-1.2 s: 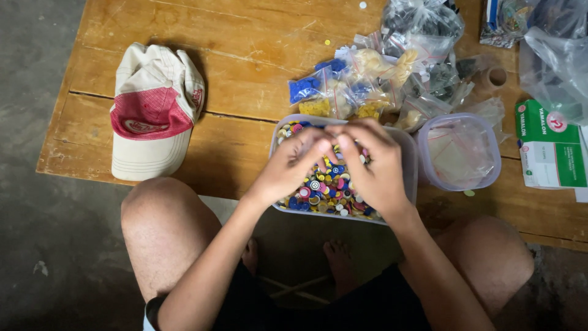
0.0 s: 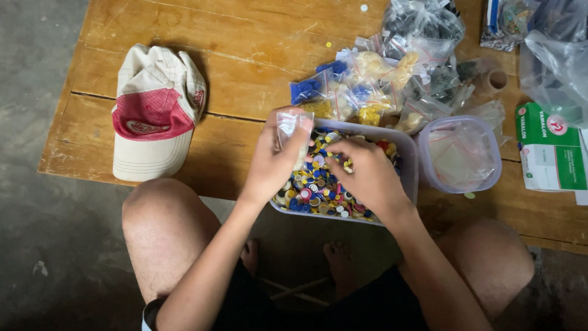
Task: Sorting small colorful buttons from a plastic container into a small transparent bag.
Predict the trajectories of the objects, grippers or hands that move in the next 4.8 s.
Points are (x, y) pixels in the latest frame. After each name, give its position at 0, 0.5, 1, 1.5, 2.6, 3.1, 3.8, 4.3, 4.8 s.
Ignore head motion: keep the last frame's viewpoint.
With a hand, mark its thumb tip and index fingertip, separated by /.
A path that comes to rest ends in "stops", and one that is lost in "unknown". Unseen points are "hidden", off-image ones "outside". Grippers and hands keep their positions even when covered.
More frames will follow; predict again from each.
small transparent zip bag: (293, 134) (290, 131) (285, 127) (286, 127) (291, 128) (291, 128) (297, 130) (319, 147) (316, 133)
left hand: (307, 125)/(307, 114) (304, 126)/(295, 114) (292, 116)/(296, 107) (287, 111)/(295, 104) (301, 123)/(306, 116) (302, 122)/(305, 117) (310, 126)/(307, 114) (330, 155)/(333, 129) (327, 139)/(317, 121)
right hand: (330, 156)/(325, 150) (290, 199)/(300, 165) (301, 189)/(297, 177) (333, 165)/(333, 154) (326, 158)/(327, 141) (315, 151)/(313, 152) (313, 153)/(313, 158) (340, 141)/(335, 127) (361, 134)/(353, 122)

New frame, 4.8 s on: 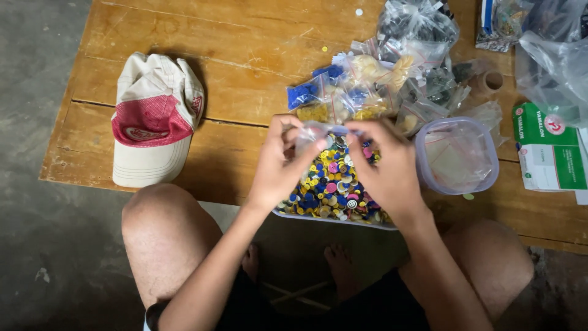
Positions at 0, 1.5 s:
small transparent zip bag: (311, 137) (294, 139)
left hand: (322, 142)/(312, 125) (304, 131)/(307, 114)
right hand: (355, 137)/(348, 125) (293, 186)/(293, 180)

